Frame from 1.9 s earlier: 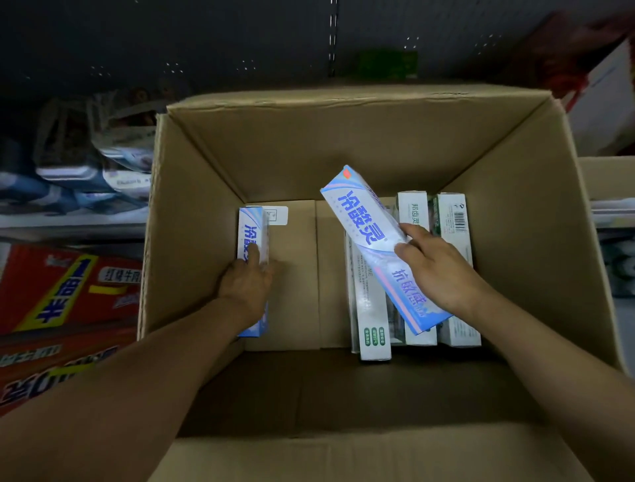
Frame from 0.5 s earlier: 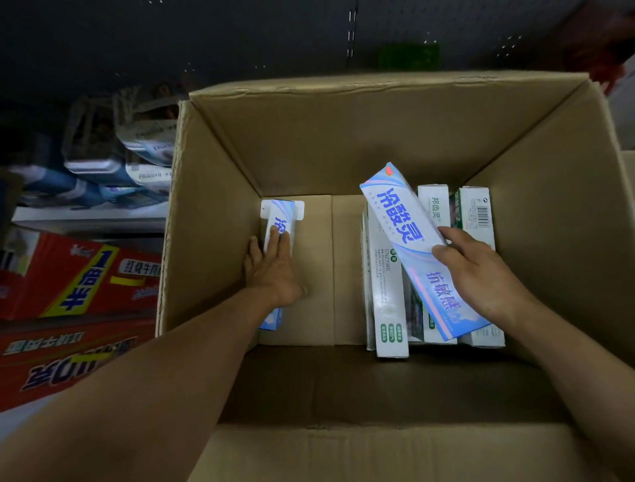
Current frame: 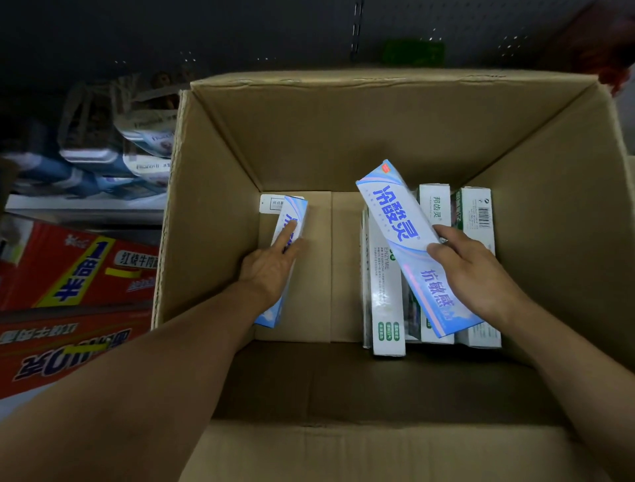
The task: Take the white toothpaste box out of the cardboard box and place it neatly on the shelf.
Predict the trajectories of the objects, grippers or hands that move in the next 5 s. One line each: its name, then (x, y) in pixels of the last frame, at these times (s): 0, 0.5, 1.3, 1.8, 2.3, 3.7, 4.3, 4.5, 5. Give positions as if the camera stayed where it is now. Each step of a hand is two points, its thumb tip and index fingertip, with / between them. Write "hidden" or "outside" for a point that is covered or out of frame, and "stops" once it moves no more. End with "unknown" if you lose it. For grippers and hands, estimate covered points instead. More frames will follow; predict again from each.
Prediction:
light blue and white toothpaste box: (419, 248) (423, 248) (459, 239) hidden hidden hidden hidden hidden hidden
light blue and white toothpaste box: (282, 261) (321, 261) (304, 271) (40, 71) hidden hidden hidden hidden hidden
left hand: (270, 274)/(302, 229) (305, 250)/(326, 222) (314, 262)/(299, 238) unknown
right hand: (425, 240)/(419, 235) (430, 239)/(423, 234) (474, 232)/(453, 223) unknown

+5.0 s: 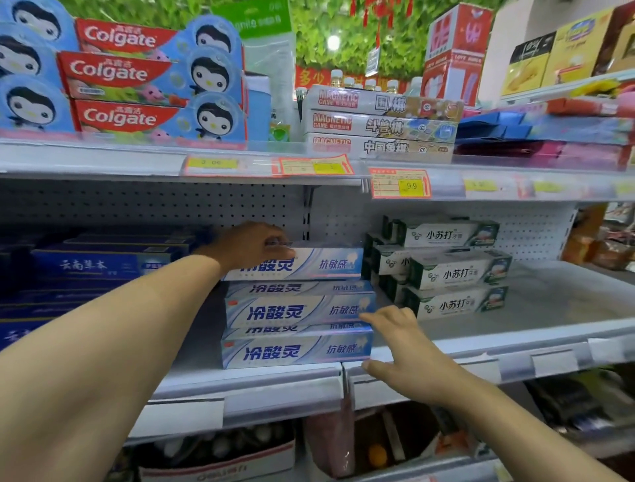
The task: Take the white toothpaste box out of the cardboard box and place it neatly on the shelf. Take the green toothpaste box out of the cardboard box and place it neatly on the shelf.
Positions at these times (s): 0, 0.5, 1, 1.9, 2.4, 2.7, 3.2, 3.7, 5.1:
left hand: (302, 254)/(285, 249) (285, 260)/(284, 228) (275, 313)/(285, 262) outside outside outside outside outside outside
right hand: (353, 354)/(354, 299) (344, 360)/(345, 305) (337, 433)/(333, 345) outside outside outside outside outside outside

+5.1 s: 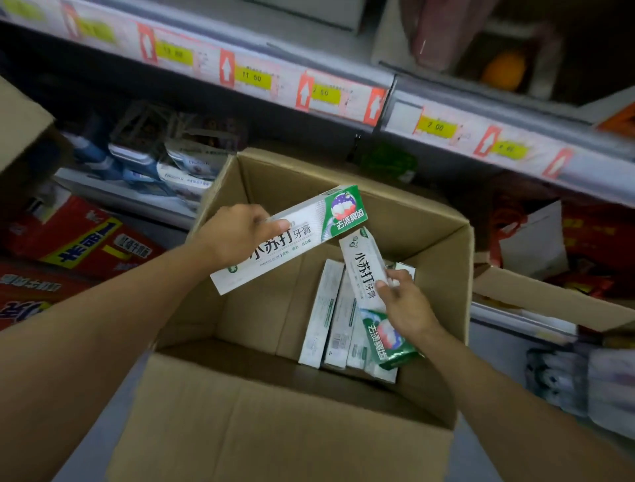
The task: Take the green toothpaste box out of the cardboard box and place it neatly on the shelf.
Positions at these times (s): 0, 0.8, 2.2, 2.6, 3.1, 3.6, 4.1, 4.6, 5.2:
green and white toothpaste box: (376, 296) outside hidden hidden hidden hidden hidden hidden hidden
right hand: (378, 279)/(380, 275) outside unknown

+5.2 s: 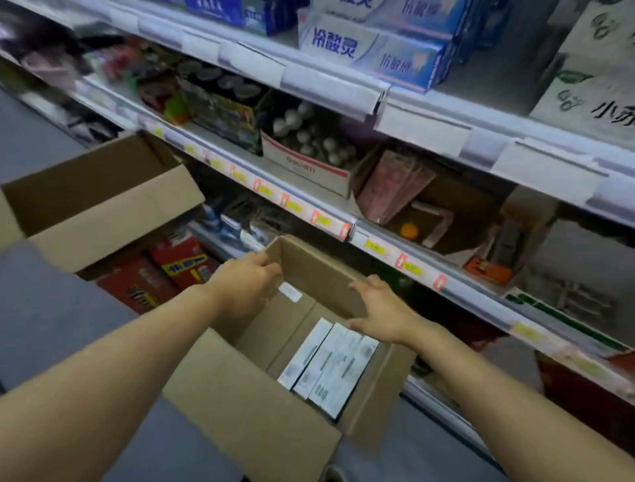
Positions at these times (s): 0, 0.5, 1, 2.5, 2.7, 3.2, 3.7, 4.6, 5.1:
green and white toothpaste box: (305, 353) (305, 353) (305, 353) (300, 310) (300, 309) (295, 312) (292, 305) (289, 313) (282, 314)
green and white toothpaste box: (351, 377) (351, 377) (351, 377) (334, 353) (334, 351) (343, 365) (325, 352) (325, 359) (324, 353)
left hand: (272, 294)/(282, 266) (277, 313)/(300, 303) (291, 335)/(313, 342) (308, 312)/(308, 312) (308, 310)/(306, 312) (305, 311)/(299, 310) (301, 304)/(295, 303) (297, 311)/(291, 309) (289, 310)/(284, 309)
right hand: (340, 320)/(345, 278) (324, 342)/(336, 317) (320, 359)/(340, 345) (325, 351)/(345, 343) (321, 349)/(341, 342) (329, 373)/(362, 373) (323, 353)/(343, 362) (337, 359)/(338, 341) (338, 350)/(331, 338)

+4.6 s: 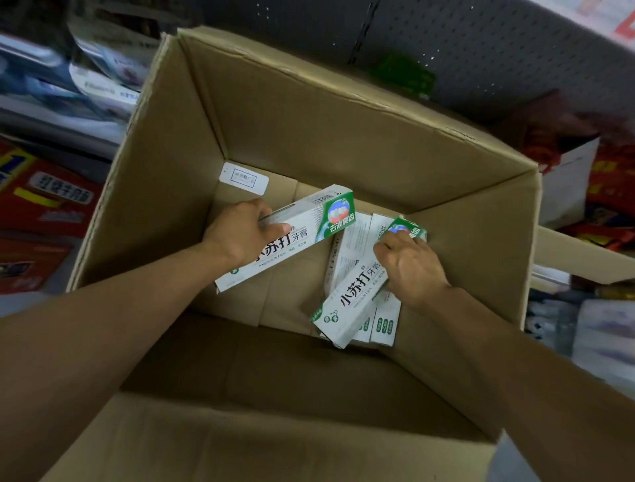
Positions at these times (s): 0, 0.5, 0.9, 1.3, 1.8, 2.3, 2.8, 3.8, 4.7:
green and white toothpaste box: (286, 238) (275, 243) (273, 231) (271, 222) (273, 223) (273, 223) (276, 217) hidden hidden
green and white toothpaste box: (367, 283) (363, 273) (353, 253) (348, 264) (347, 279) (351, 279) (383, 272) hidden hidden
left hand: (289, 221)/(271, 218) (275, 225)/(259, 223) (273, 214)/(257, 211) (268, 206)/(251, 198) (270, 206)/(251, 199) (271, 204)/(248, 194) (272, 193)/(251, 189) unknown
right hand: (381, 273)/(372, 243) (379, 259)/(359, 242) (386, 302)/(377, 264) (355, 271)/(367, 243) (347, 289)/(364, 272) (349, 310)/(371, 275) (361, 283)/(379, 271) unknown

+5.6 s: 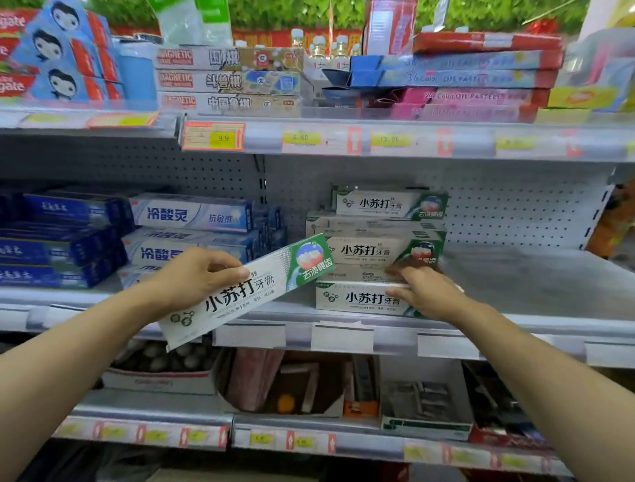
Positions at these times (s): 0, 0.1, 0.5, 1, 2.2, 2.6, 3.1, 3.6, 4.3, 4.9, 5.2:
green and white toothpaste box: (248, 291) (252, 289) (311, 259) (394, 259) (372, 282) hidden hidden hidden hidden hidden hidden
left hand: (252, 269)/(252, 276) (254, 266)/(256, 275) (310, 242)/(307, 246) (396, 250)/(389, 236) outside outside outside outside outside outside outside
right hand: (384, 289)/(385, 268) (381, 288)/(383, 268) (412, 305)/(413, 267) (430, 353)/(425, 310) outside outside outside outside outside outside outside

